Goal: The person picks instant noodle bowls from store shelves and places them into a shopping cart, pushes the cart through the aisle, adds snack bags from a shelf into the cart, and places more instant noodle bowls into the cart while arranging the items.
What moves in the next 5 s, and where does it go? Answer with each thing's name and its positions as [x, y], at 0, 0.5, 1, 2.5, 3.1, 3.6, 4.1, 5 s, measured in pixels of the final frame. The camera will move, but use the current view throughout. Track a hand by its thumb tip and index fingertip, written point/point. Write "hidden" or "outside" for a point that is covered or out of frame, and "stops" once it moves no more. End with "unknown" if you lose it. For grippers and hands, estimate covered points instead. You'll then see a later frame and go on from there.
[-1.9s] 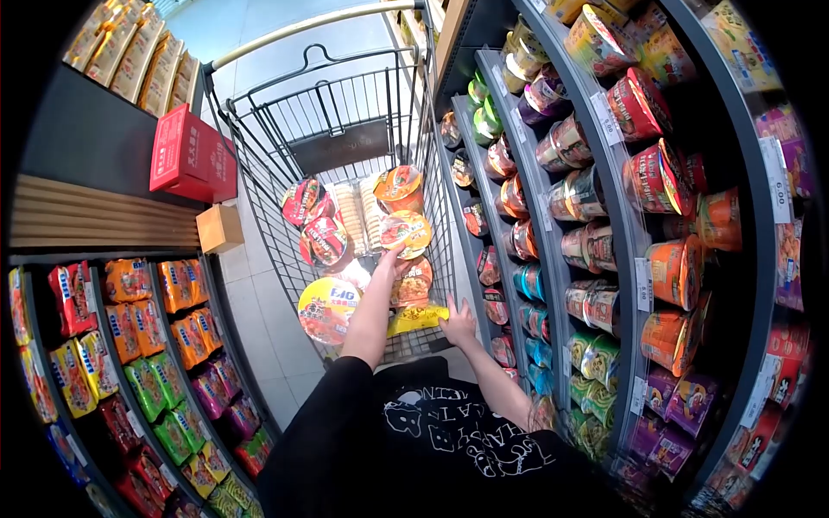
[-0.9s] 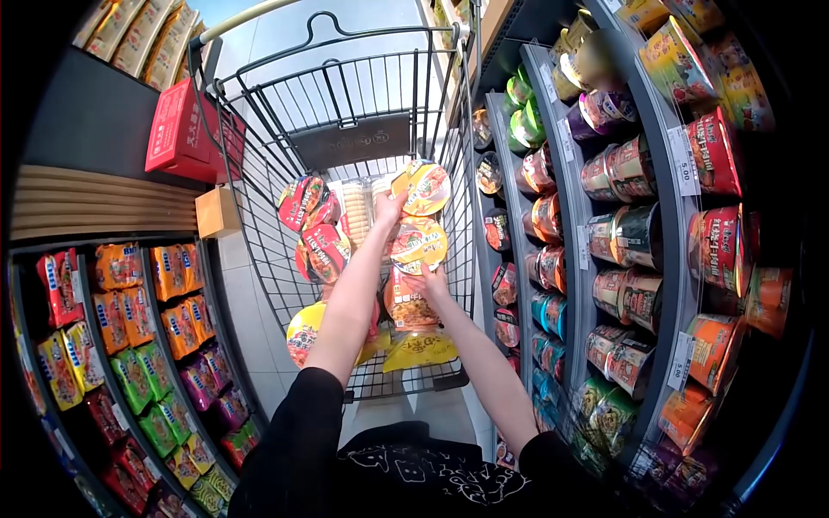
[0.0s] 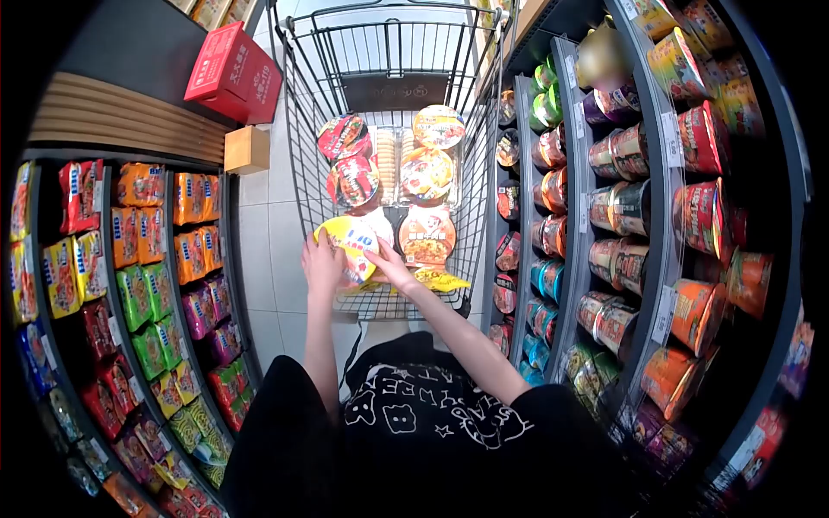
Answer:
yellow UFO noodle bowl: [347, 250] [406, 243] [423, 236] [432, 247] stops
purple noodle bowl: [670, 450] [670, 450] [670, 450] [670, 450] [672, 449] [671, 448] [674, 434] [398, 300]
left hand: [339, 246]/[323, 224] [351, 256]/[344, 236] [366, 302]/[362, 285] [368, 288]/[363, 281] [366, 283]/[361, 275] [367, 290]/[362, 283] [368, 292]/[362, 285] [357, 273]/[388, 271]
right hand: [369, 251]/[374, 239] [418, 256]/[420, 248] [435, 250]/[440, 244] [547, 324]/[558, 311] [671, 437]/[654, 485] [672, 435]/[654, 476] [654, 419]/[654, 466] [420, 361]/[466, 305]

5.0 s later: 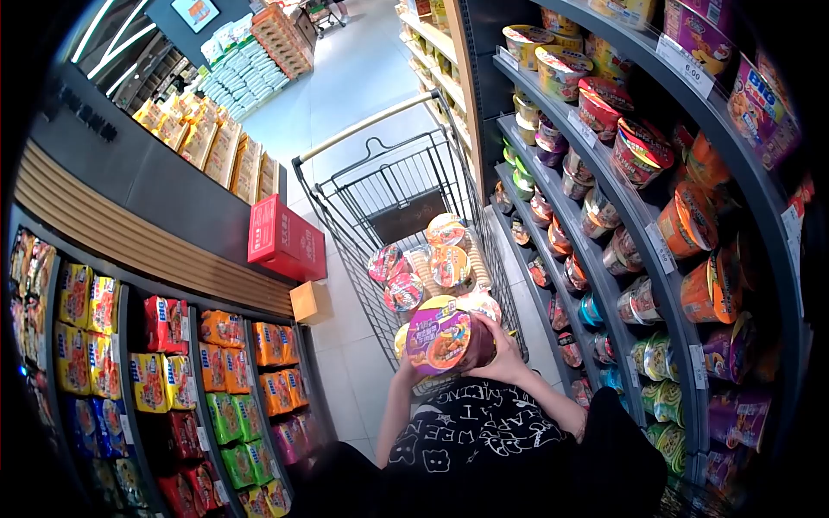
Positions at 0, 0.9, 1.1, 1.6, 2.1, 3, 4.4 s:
purple noodle bowl: [444, 341] [405, 328] [403, 322] [411, 335] [421, 331] [414, 337] [410, 340]
purple noodle bowl: [728, 350] [728, 350] [728, 350] [728, 350] [728, 350] [728, 350] [485, 302]
left hand: [411, 333]/[436, 332] [396, 327]/[407, 331] [393, 327]/[403, 329] [404, 352]/[404, 347] [418, 319]/[392, 305] [423, 319]/[407, 306] [424, 323]/[406, 309]
right hand: [467, 371]/[483, 314] [502, 370]/[494, 344] [501, 369]/[495, 344] [502, 366]/[497, 345] [503, 366]/[496, 347] [695, 358]/[706, 351] [481, 333]/[517, 282]

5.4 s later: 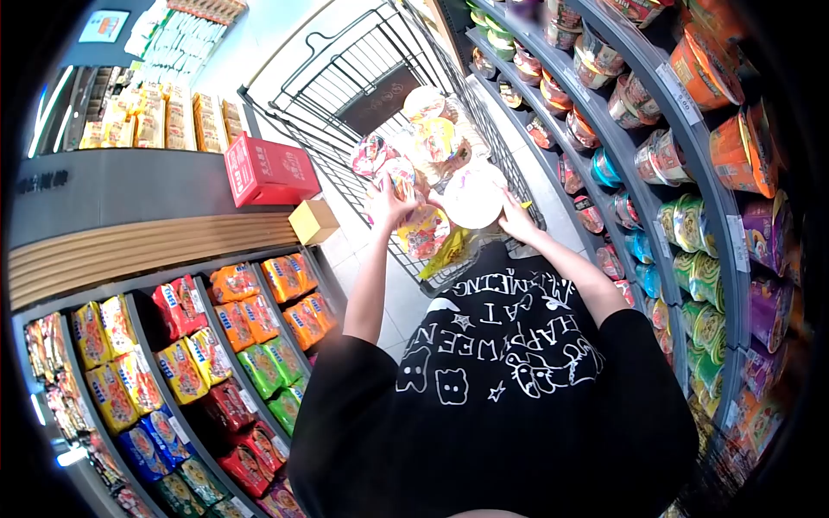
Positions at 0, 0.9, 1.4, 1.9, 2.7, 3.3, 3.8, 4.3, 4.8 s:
purple noodle bowl: [399, 186] [380, 171] stops
purple noodle bowl: [474, 196] [476, 189] [444, 165] [346, 137] [351, 145] stops
white and orange noodle bowl: hidden hidden hidden hidden [663, 164] [662, 149] [487, 174] [406, 213] [410, 227]
left hand: [417, 204]/[385, 171] [486, 236]/[485, 179] [458, 188]/[439, 136] [364, 141]/[332, 117] [385, 164]/[366, 154] [461, 247]/[449, 227] [437, 201]/[448, 200] [392, 225]/[387, 218] [396, 237]/[377, 230]
right hand: [503, 218]/[495, 184] [493, 204]/[500, 187] [495, 224]/[497, 211] [504, 244]/[497, 231] [676, 169]/[672, 185] [670, 168]/[665, 178] [515, 186]/[523, 196] [423, 211]/[438, 208] [426, 234]/[418, 213]

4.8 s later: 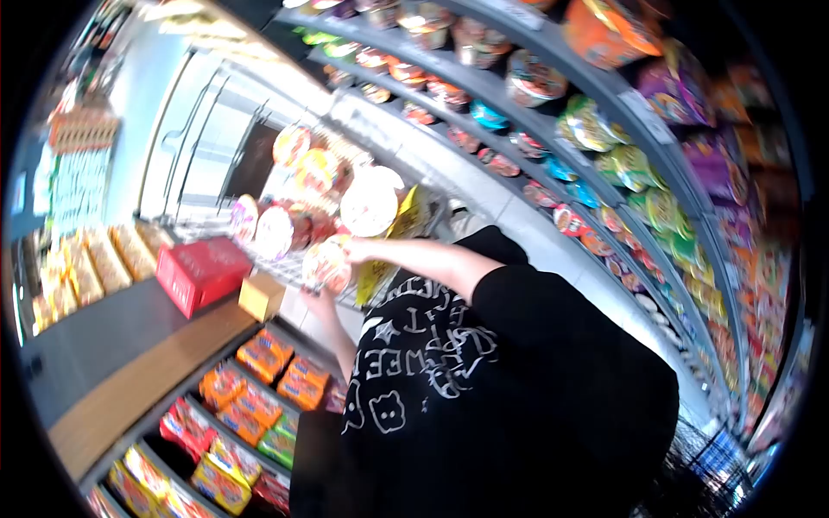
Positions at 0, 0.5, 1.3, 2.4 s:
left hand: [321, 281]/[304, 282] [385, 194]/[366, 179] [424, 215]/[406, 204] [413, 229]/[404, 213]
right hand: [344, 266]/[328, 250] [394, 231]/[384, 213] [434, 230]/[435, 222] [429, 216]/[429, 214]

